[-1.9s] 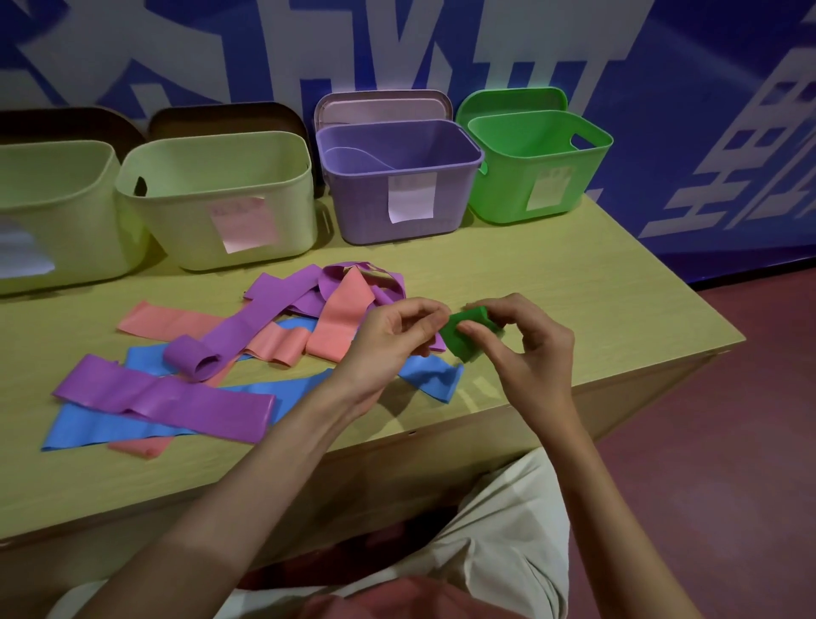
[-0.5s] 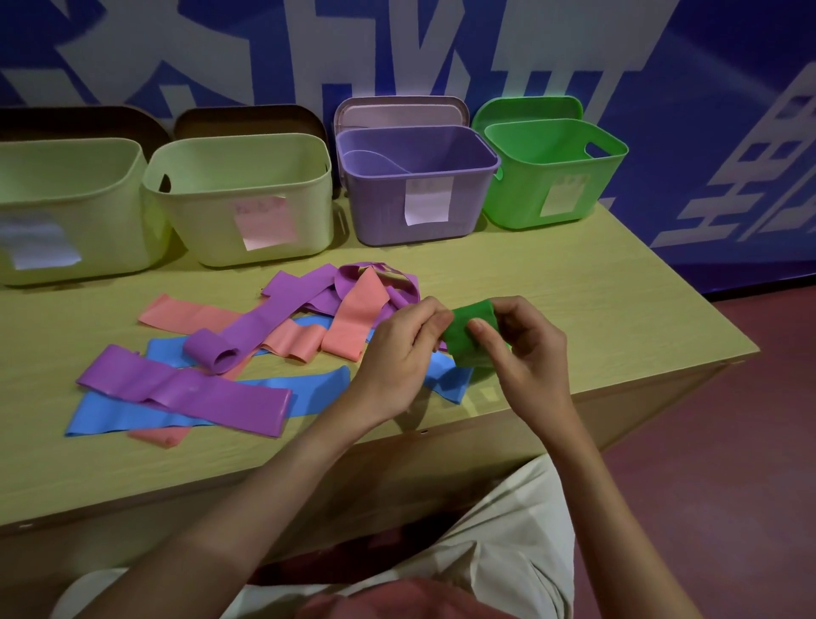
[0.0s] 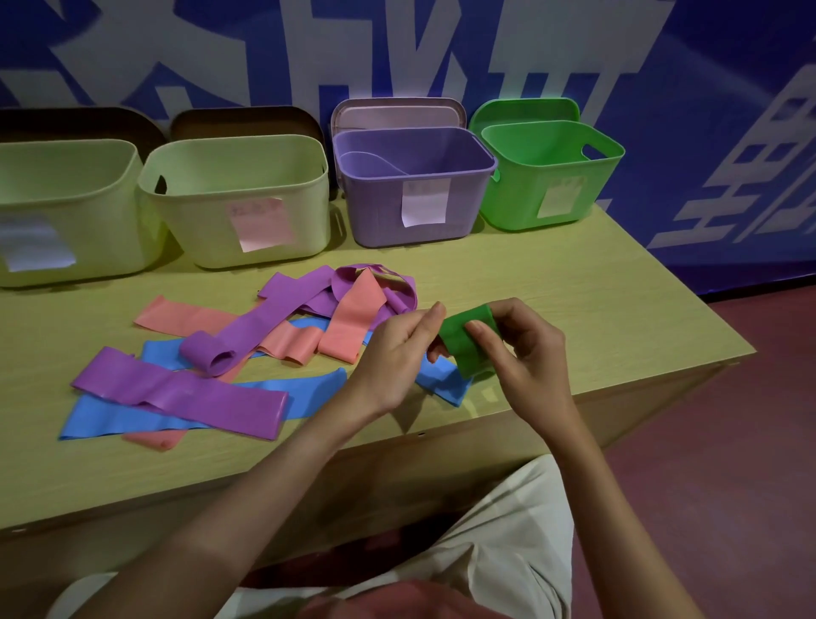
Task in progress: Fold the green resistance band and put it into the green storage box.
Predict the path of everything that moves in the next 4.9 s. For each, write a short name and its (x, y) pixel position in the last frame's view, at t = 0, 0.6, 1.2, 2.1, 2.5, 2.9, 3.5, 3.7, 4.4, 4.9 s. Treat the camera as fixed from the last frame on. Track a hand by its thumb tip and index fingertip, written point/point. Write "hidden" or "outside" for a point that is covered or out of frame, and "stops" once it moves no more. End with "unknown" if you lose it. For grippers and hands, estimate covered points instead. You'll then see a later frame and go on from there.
green resistance band: (467, 337) (469, 335) (469, 336) (475, 351) (471, 348) (475, 344) (479, 348) (474, 344) (469, 342) (465, 335)
left hand: (444, 303)/(438, 351) (447, 304)/(423, 337) (454, 306)/(444, 346) (452, 303)/(436, 342) (442, 297)/(423, 335) (452, 303)/(439, 344) (449, 297)/(437, 349) (449, 293)/(446, 339) (442, 295)/(424, 340) (437, 297)/(428, 332)
right hand: (469, 322)/(470, 322) (474, 327)/(469, 297) (474, 317)/(471, 314) (482, 312)/(477, 316) (469, 318)/(464, 299) (472, 316)/(482, 319) (466, 320)/(471, 317) (464, 319)/(473, 325) (464, 317)/(466, 309) (457, 314)/(467, 295)

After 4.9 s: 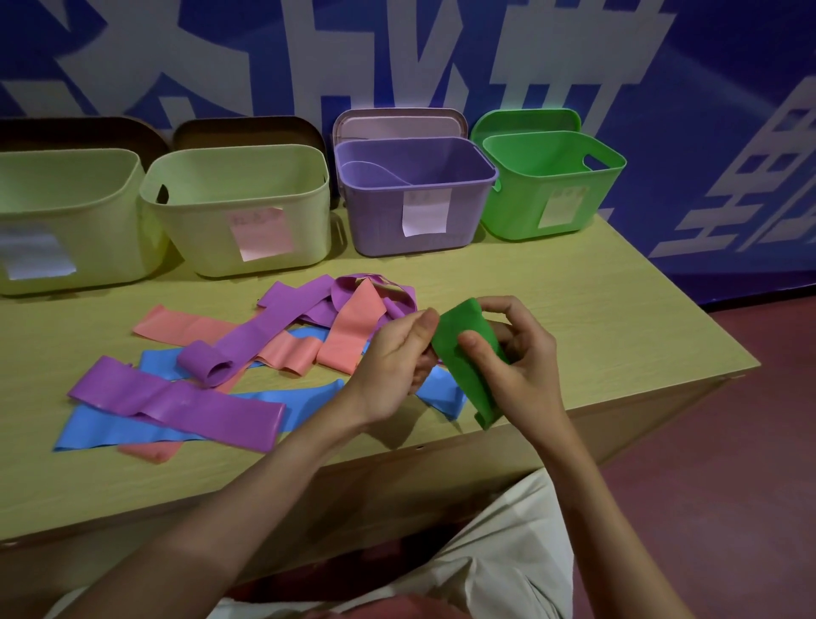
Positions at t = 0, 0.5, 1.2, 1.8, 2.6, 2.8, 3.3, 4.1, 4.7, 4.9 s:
green resistance band: (464, 350) (475, 349) (466, 346) (474, 353) (472, 358) (467, 363) (444, 339) (456, 346) (441, 324) (443, 322)
left hand: (436, 311)/(427, 346) (441, 300)/(425, 362) (432, 305)/(423, 342) (442, 308)/(451, 352) (442, 310)/(431, 364) (435, 323)/(429, 371) (410, 315)/(395, 350) (440, 338)/(432, 359) (414, 314)/(418, 342) (418, 315)/(418, 347)
right hand: (456, 328)/(466, 309) (466, 322)/(471, 307) (466, 324)/(463, 305) (464, 328)/(469, 320) (464, 346)/(462, 323) (459, 348)/(460, 335) (460, 341)/(459, 309) (458, 338)/(455, 320) (456, 337)/(466, 343) (452, 331)/(466, 339)

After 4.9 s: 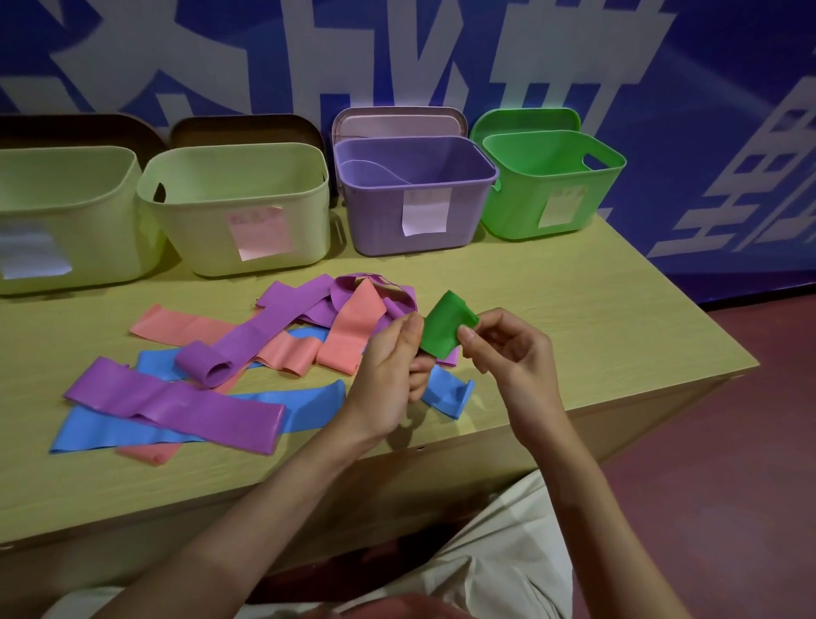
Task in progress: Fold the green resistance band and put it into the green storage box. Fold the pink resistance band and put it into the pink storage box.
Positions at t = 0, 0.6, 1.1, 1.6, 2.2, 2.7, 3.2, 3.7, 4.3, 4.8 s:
green resistance band: (445, 323) (448, 319) (445, 319) (432, 292) (440, 235) (513, 158) (550, 151) (538, 190) (540, 189) (565, 130)
left hand: (420, 315)/(420, 348) (436, 315)/(447, 345) (433, 324)/(426, 334) (431, 302)/(424, 279) (438, 241)/(433, 233) (509, 169)/(502, 161) (547, 160)/(539, 157) (527, 193)/(527, 183) (540, 192)/(525, 189) (507, 135)/(508, 129)
right hand: (454, 332)/(468, 340) (460, 319)/(468, 316) (460, 320)/(459, 309) (442, 295)/(444, 281) (448, 239)/(449, 229) (526, 159)/(526, 144) (597, 172)/(594, 167) (589, 184)/(586, 178) (592, 185)/(590, 167) (561, 159)/(566, 145)

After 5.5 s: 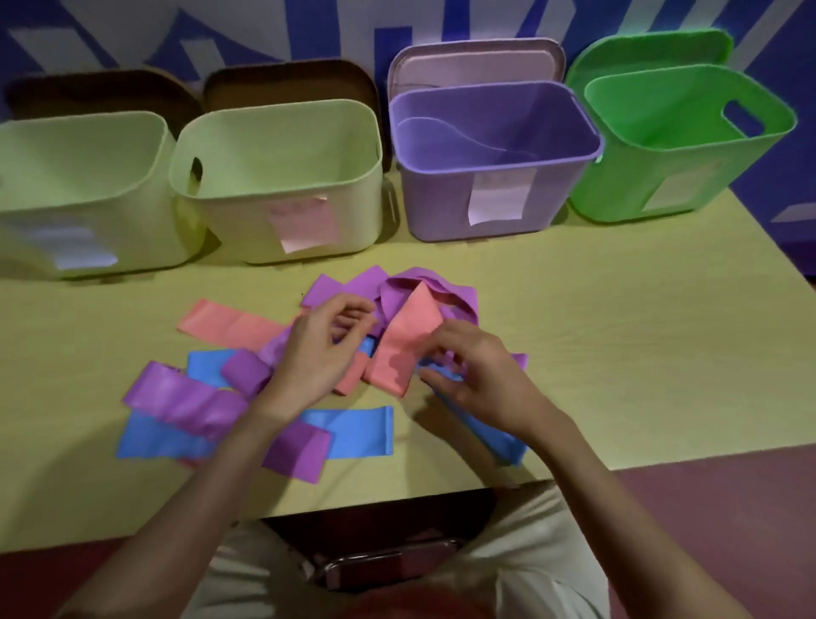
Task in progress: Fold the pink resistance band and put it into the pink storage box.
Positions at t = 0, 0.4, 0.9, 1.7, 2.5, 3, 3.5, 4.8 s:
pink resistance band: (404, 338) (405, 332) (412, 292) (423, 290) (460, 356) (502, 342) (537, 341) (570, 336)
left hand: (367, 321)/(373, 312) (335, 348)/(337, 340) (319, 343)/(316, 332) (421, 384)/(419, 346) (359, 380)/(365, 374) (392, 322)/(393, 329) (481, 248)/(477, 253) (563, 381)/(568, 374)
right hand: (417, 371)/(416, 359) (375, 382)/(396, 375) (417, 294)/(420, 316) (496, 279)/(478, 250) (583, 342)/(576, 327) (646, 364)/(625, 369) (683, 395)/(660, 384) (591, 435)/(583, 416)

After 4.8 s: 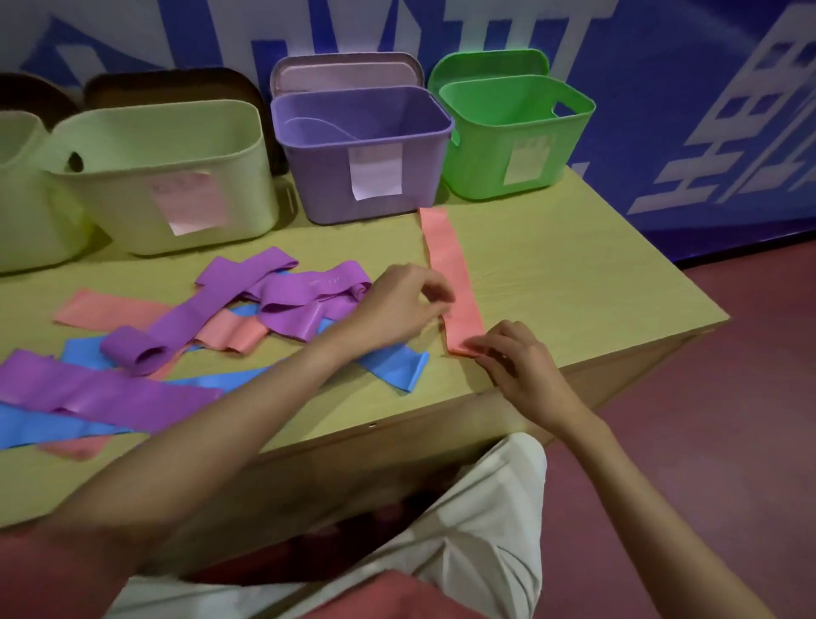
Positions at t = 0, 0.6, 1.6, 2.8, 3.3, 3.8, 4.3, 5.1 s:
pink resistance band: (453, 281) (452, 286) (451, 289) (449, 279) (449, 284) (435, 305) (398, 316) (361, 316)
left hand: (444, 310)/(449, 304) (460, 366)/(455, 359) (447, 376)/(445, 356) (446, 355)/(448, 350) (452, 328)/(452, 327) (422, 327)/(429, 320) (376, 295)/(385, 291) (335, 286)/(344, 289)
right hand: (476, 355)/(468, 341) (484, 363)/(478, 358) (491, 382)/(477, 352) (480, 365)/(472, 326) (476, 353)/(467, 315) (447, 325)/(444, 321) (403, 304)/(402, 302) (363, 295)/(357, 285)

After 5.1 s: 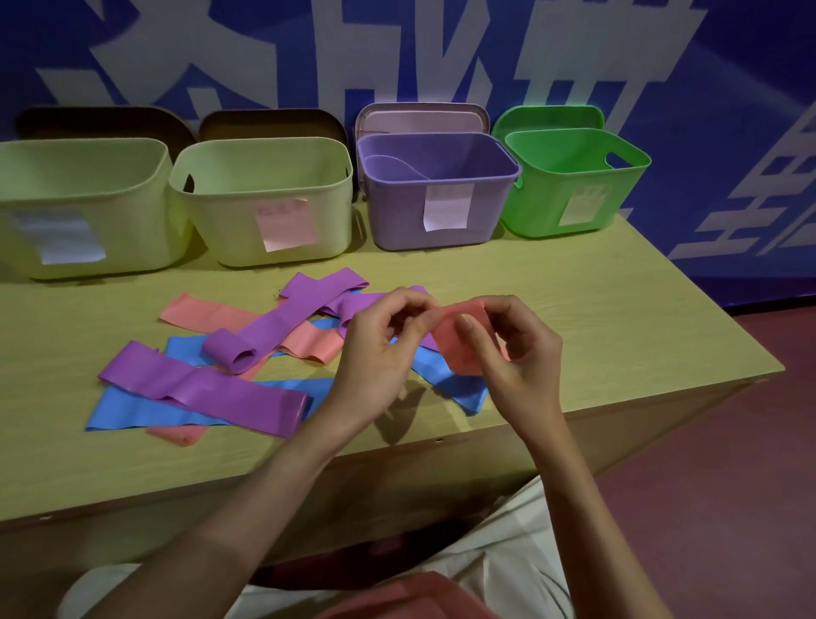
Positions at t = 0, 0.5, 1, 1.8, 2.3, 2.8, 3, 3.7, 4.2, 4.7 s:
pink resistance band: (459, 336) (453, 337) (447, 336) (448, 340) (445, 335) (458, 350) (461, 350) (461, 359) (449, 353) (445, 353)
left hand: (436, 307)/(443, 311) (433, 303)/(430, 342) (422, 300)/(411, 339) (426, 307)/(428, 344) (422, 311)/(416, 336) (441, 319)/(442, 349) (441, 330)/(438, 343) (438, 322)/(429, 367) (426, 329)/(420, 363) (419, 321)/(415, 370)
right hand: (462, 317)/(461, 308) (457, 318)/(458, 314) (454, 321)/(454, 309) (450, 327)/(446, 323) (444, 330)/(446, 324) (463, 335)/(458, 333) (462, 336)/(457, 333) (465, 336)/(466, 337) (452, 344)/(456, 316) (445, 338)/(449, 348)

